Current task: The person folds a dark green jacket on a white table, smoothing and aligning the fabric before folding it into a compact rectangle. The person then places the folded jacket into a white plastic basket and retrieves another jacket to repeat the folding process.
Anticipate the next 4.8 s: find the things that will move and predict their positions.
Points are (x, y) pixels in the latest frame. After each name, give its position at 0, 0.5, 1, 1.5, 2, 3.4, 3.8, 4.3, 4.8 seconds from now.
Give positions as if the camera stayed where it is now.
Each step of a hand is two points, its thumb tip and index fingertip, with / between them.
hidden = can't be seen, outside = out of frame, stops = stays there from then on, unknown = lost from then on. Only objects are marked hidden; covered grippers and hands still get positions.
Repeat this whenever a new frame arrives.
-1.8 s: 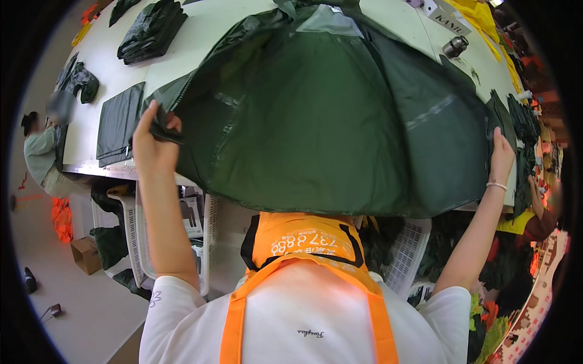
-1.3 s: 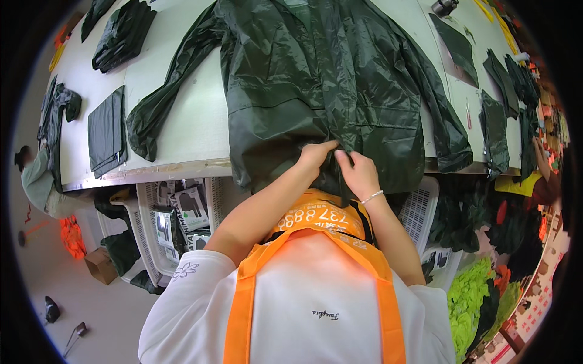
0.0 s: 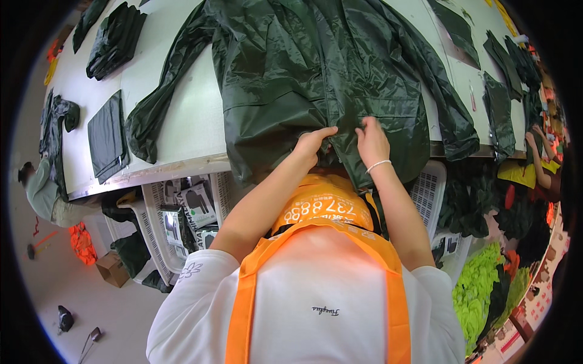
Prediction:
dark green jacket: (321, 82) (321, 79) (318, 80) (318, 72) (319, 81) (318, 81) (308, 67) (300, 77) (300, 75)
left hand: (334, 127)/(334, 131) (332, 126)/(329, 138) (337, 132)/(332, 144) (337, 130)/(335, 144) (327, 137)/(328, 135) (323, 167)/(319, 164) (325, 183)/(310, 165) (326, 206)/(310, 199) (238, 10)/(239, 18)
right hand: (357, 123)/(363, 129) (337, 140)/(340, 138) (340, 144)/(342, 147) (344, 157)/(344, 159) (346, 156)/(348, 159) (330, 163)/(332, 161) (331, 128)/(330, 126) outside outside

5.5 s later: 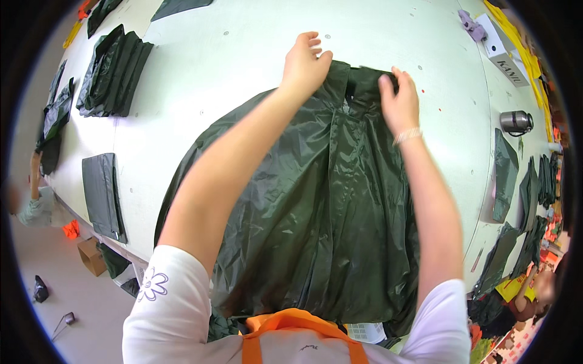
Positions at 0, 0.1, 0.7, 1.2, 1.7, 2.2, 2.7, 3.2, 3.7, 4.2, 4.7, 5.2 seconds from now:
dark green jacket: (323, 200) (322, 195) (322, 202) (323, 206) (342, 211) (337, 209) (328, 203) (325, 206) (329, 202) (324, 204) (319, 220) (316, 229)
small pink thread snips: (476, 260) (476, 260) (476, 260) (476, 260) (474, 259) (465, 190) (372, 120) (377, 123) (379, 118) (467, 206) (468, 215) (468, 215)
left hand: (329, 53)/(319, 41) (325, 72)/(318, 61) (338, 120)/(326, 130) (334, 115)/(324, 126) (319, 102)/(314, 91) (357, 90)/(344, 95) (362, 88)/(354, 95) (361, 89)/(355, 94) (356, 85)/(352, 82) (308, 215)/(296, 214) (311, 229)/(294, 232) (314, 221)/(310, 232)
right hand: (383, 83)/(395, 77) (348, 118)/(372, 99) (343, 127)/(346, 123) (337, 130)/(336, 125) (471, 262)/(476, 262) (459, 198)/(463, 186) (367, 127)/(374, 121) (372, 129)/(377, 126) (384, 129)/(389, 125) (463, 196)/(469, 194) (323, 238)/(327, 236) (311, 234)/(320, 229)

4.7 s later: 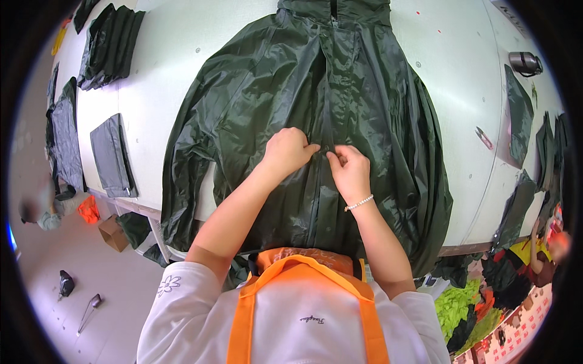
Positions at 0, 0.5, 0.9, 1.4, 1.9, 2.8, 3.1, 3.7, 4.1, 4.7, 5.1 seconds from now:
dark green jacket: (323, 136) (322, 140) (324, 148) (330, 135) (330, 127) (332, 126) (330, 121) (323, 165) (319, 166) (331, 170) (334, 155)
left hand: (316, 146)/(299, 152) (318, 134)/(315, 148) (285, 190)/(278, 170) (267, 143)/(252, 115) (320, 140)/(302, 141) (323, 134)/(320, 142) (290, 204)/(276, 202) (285, 263)/(283, 257) (302, 250)/(302, 249) (304, 254)/(306, 253) (299, 243)/(295, 233)
right hand: (329, 154)/(334, 153) (316, 149)/(325, 146) (331, 151)/(338, 145) (411, 146)/(433, 128) (332, 152)/(336, 148) (321, 148)/(327, 149) (319, 144)/(331, 141) (329, 256)/(332, 252) (331, 256)/(333, 251) (312, 262)/(311, 256) (332, 249)/(326, 243)

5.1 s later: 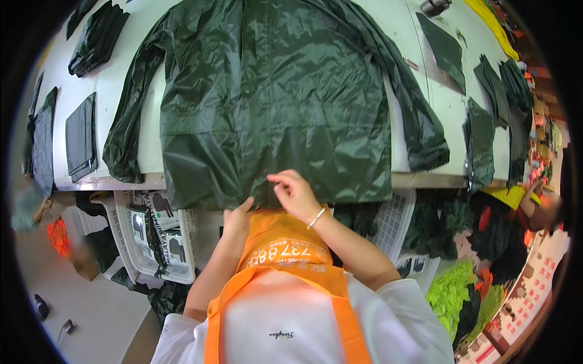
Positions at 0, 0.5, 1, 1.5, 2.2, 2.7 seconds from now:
dark green jacket: (269, 96) (265, 74) (265, 74) (258, 94) (348, 291) (271, 86)
small pink thread snips: (412, 65) (400, 58) (453, 106) (453, 106) (453, 106) hidden
left hand: (249, 199)/(245, 190) (180, 219)/(161, 223) (318, 61)/(292, 49) (423, 196)/(372, 120) outside (152, 244)/(132, 235)
right hand: (281, 183)/(272, 175) (400, 63)/(400, 61) (362, 60)/(361, 55) (327, 68)/(319, 65) (480, 111)/(487, 107) outside

